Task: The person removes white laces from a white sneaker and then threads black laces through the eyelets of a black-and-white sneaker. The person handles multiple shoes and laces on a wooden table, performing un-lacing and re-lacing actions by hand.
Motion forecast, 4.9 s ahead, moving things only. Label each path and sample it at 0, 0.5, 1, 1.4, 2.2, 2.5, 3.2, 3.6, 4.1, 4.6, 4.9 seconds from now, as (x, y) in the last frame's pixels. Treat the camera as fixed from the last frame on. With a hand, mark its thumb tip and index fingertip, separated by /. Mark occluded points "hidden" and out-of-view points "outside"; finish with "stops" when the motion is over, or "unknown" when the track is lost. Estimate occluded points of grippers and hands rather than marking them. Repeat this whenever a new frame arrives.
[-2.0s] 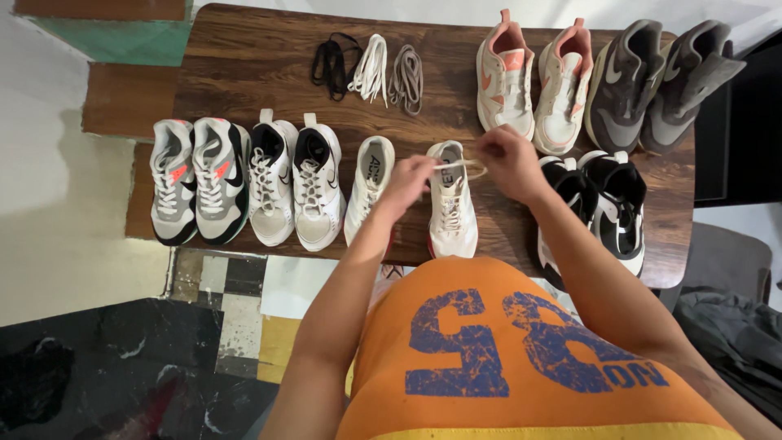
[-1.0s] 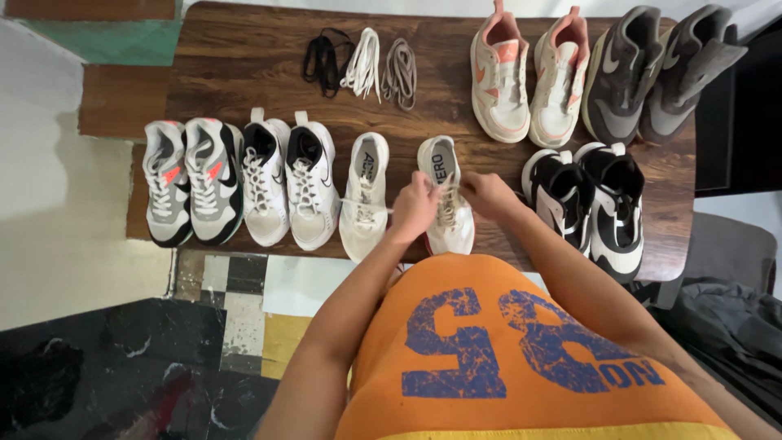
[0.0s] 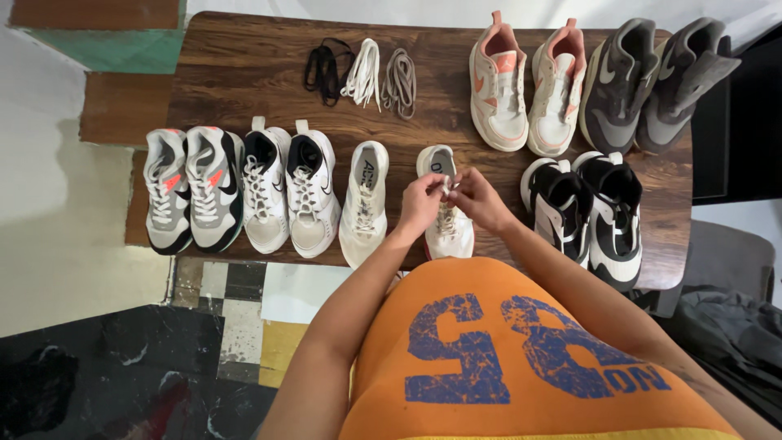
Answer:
white running sneaker with red sole trim: (446, 207) (446, 207) (446, 207) (446, 207) (446, 207) (446, 207) (457, 213) (458, 211) (439, 220) (414, 223) (407, 216)
white shoelace: (447, 191) (447, 187) (451, 192) (448, 188) (441, 200) (442, 195) (456, 189) (495, 222) stops
left hand: (442, 186)/(444, 180) (444, 182)/(444, 186) (449, 192)/(444, 189) (444, 187)/(437, 186) (397, 191)/(400, 193) (403, 192)/(401, 193) (445, 193)/(446, 191) (443, 169)/(443, 158) (443, 213)/(435, 184) (393, 235)/(373, 188) (377, 221)/(370, 190)
right hand: (451, 191)/(452, 184) (453, 185)/(456, 184) (453, 193)/(454, 186) (462, 176)/(461, 182) (488, 178)/(481, 190) (485, 181)/(483, 191) (454, 178)/(450, 173) (470, 174)/(466, 154) (453, 246)/(462, 196) (436, 249)/(439, 201) (424, 240)/(438, 193)

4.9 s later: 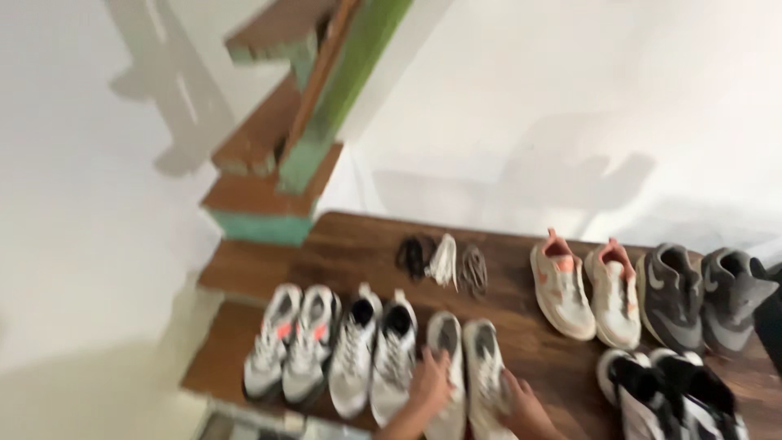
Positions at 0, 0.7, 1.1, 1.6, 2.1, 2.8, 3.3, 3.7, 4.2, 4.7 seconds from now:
white running sneaker with red sole trim: (486, 379) (470, 346) (572, 399) stops
black-and-white sneaker: (638, 401) (638, 401) (638, 401) (638, 401) (638, 401) (638, 401) (638, 401) (691, 417) (632, 415) (560, 379)
black shoelace: (412, 257) (412, 257) (412, 257) (457, 253) (476, 263) (608, 340) (633, 380) (606, 427) outside outside
black shoelace: (422, 252) (422, 252) (422, 252) (422, 252) (475, 241) (487, 283) stops
left hand: (450, 385)/(444, 353) (431, 358)/(445, 322) (435, 277)/(433, 247) (448, 315)/(445, 290) (478, 301)/(469, 268) (545, 326)/(554, 322) (598, 324)/(607, 314) outside outside outside
right hand: (499, 411)/(508, 361) (467, 359)/(476, 315) (457, 283)/(450, 250) (448, 286)/(448, 262) (485, 262)/(486, 257) (702, 350)/(699, 352) outside outside/(708, 428) (616, 414)/(626, 410) outside

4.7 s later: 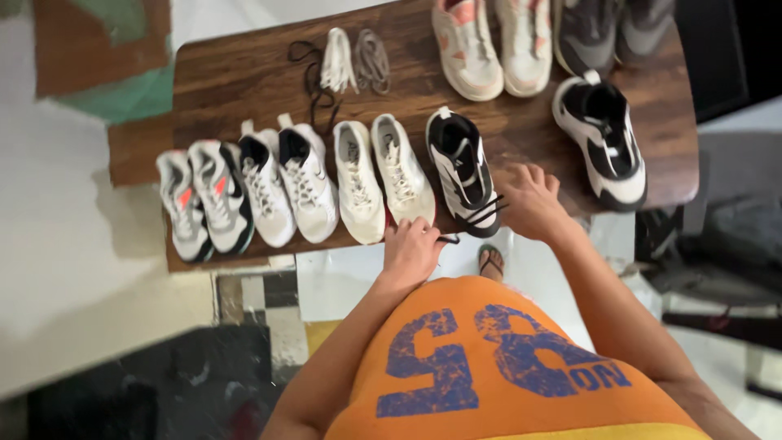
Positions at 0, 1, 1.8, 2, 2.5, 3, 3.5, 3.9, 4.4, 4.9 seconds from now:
black-and-white sneaker: (463, 171) (463, 171) (463, 171) (463, 171) (463, 171) (387, 146) (389, 149) stops
black shoelace: (479, 214) (448, 194) (414, 225) (412, 227) (421, 217) (419, 212) (416, 200) (416, 199) stops
left hand: (442, 245)/(437, 241) (398, 175)/(403, 176) (403, 190)/(415, 207) (369, 167)/(384, 180) (425, 213)/(426, 220) (411, 196)/(411, 195) (413, 198)/(411, 200) (412, 198)/(412, 200) (412, 199)/(413, 201) (415, 203)/(418, 199)
right hand: (500, 213)/(489, 181) (491, 206)/(495, 209) (429, 267)/(429, 264) (422, 272)/(422, 272) (427, 209)/(427, 205) (430, 196)/(430, 185) stops

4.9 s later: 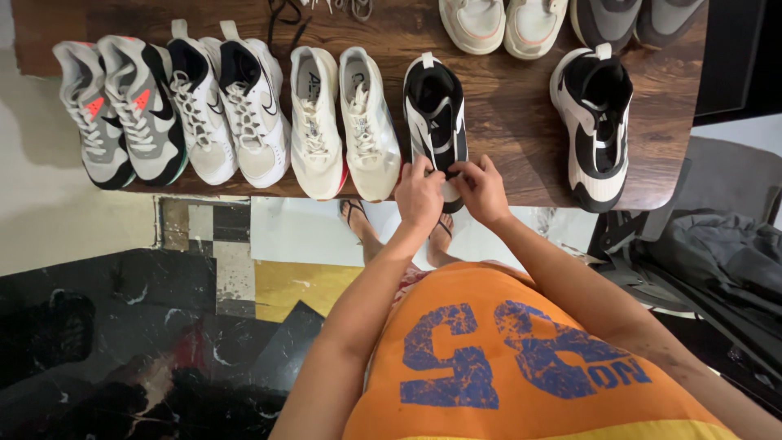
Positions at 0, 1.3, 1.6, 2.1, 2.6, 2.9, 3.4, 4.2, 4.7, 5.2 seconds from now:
black shoelace: (447, 178) (450, 183) (466, 178) (469, 182) (491, 195) (496, 199) (470, 245) (513, 354) (481, 358) (468, 382)
left hand: (438, 184)/(443, 181) (449, 189)/(443, 167) (442, 187)/(443, 167) (441, 170)/(446, 165) (423, 202)/(437, 193) (384, 178)/(403, 164) (481, 259)/(492, 246) (489, 417)/(488, 387) (459, 365)/(471, 366) (462, 396)/(475, 405)
right hand: (456, 180)/(453, 168) (457, 187)/(460, 167) (531, 132)/(521, 134) (481, 182)/(481, 177) (534, 183)/(522, 161) (557, 154)/(550, 141) (483, 248)/(470, 229) (584, 433)/(593, 433) outside outside

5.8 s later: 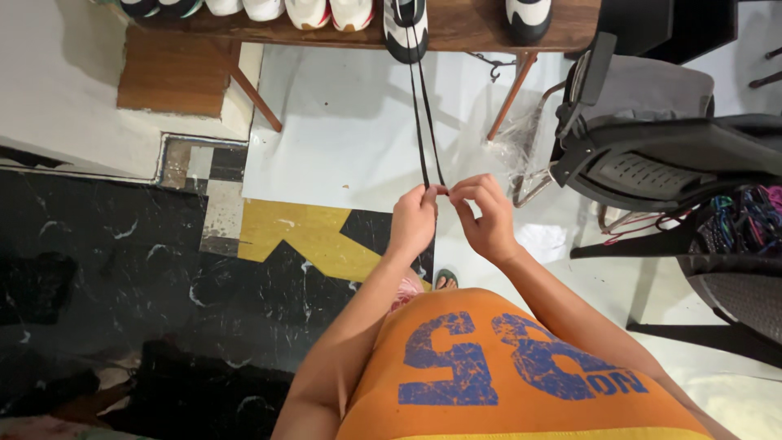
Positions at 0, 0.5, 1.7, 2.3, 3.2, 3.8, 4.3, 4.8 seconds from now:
black-and-white sneaker: (406, 21) (406, 21) (422, 4) (406, 19) (402, 17) (412, 16) outside (410, 5)
black shoelace: (424, 122) (450, 41) outside (422, 16) (408, 13) (407, 7) outside (427, 1)
left hand: (434, 185)/(445, 191) (442, 84)/(425, 98) outside (402, 8)/(406, 14) (399, 13)/(402, 16) (403, 3)/(403, 11) outside outside
right hand: (457, 198)/(457, 197) (549, 51)/(564, 41) outside outside outside outside outside outside

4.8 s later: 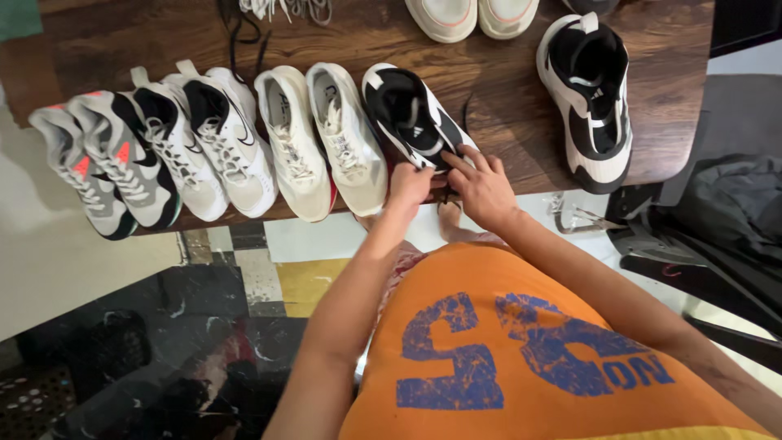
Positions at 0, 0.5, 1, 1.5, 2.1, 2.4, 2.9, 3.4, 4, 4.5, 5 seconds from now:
black-and-white sneaker: (415, 125) (424, 122) (423, 122) (444, 112) (459, 116) (466, 116) (478, 120) (447, 125) (442, 130) (430, 136) (433, 145)
black shoelace: (447, 193) (447, 188) (445, 186) (450, 185) (452, 183) (451, 183) (459, 197) (468, 183) (468, 174) (462, 177) (460, 182)
left hand: (432, 166)/(438, 167) (437, 175)/(442, 177) (439, 171)/(445, 179) (446, 169)/(444, 175) (443, 171)/(442, 172) (445, 168)/(442, 170) (476, 151)/(469, 150) (449, 174)/(434, 170) (444, 162)/(444, 159) (453, 168)/(447, 174) (453, 175)/(446, 172)
right hand: (456, 189)/(452, 181) (457, 171)/(457, 168) (458, 173)/(457, 174) (459, 177)/(458, 173) (460, 180)/(461, 176) (458, 179)/(460, 177) (469, 181)/(472, 173) (469, 183)/(472, 175) (476, 176)/(473, 168) (476, 171)/(477, 165) (473, 177)/(473, 171)

